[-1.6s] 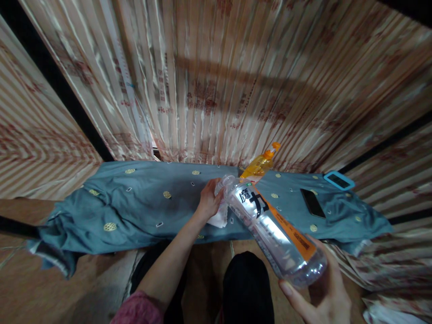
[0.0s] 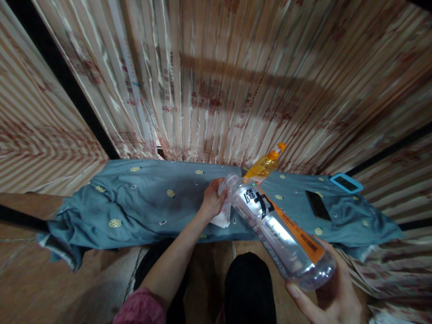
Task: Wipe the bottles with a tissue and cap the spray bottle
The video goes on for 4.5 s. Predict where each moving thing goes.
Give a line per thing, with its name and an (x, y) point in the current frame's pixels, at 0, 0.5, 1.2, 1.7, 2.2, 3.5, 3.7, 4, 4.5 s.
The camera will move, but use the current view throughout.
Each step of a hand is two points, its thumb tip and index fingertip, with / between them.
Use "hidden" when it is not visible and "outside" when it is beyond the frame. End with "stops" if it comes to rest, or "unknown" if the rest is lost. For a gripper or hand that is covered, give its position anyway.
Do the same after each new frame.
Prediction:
right hand: (286, 271)/(312, 244) (286, 270)/(312, 242) (286, 270)/(314, 239) (286, 269)/(318, 235) (288, 268)/(318, 236) (289, 267)/(314, 243) stops

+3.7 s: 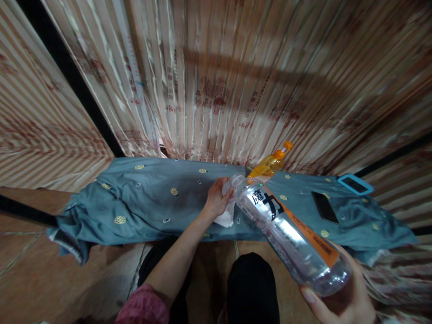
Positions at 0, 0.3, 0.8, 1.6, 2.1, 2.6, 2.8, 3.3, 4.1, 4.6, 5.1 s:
right hand: (298, 274)/(326, 247) (299, 273)/(325, 247) (298, 272)/(325, 246) (301, 273)/(326, 246) (300, 273)/(326, 245) (299, 272)/(325, 246) (299, 273)/(327, 245) (299, 272)/(334, 239) stops

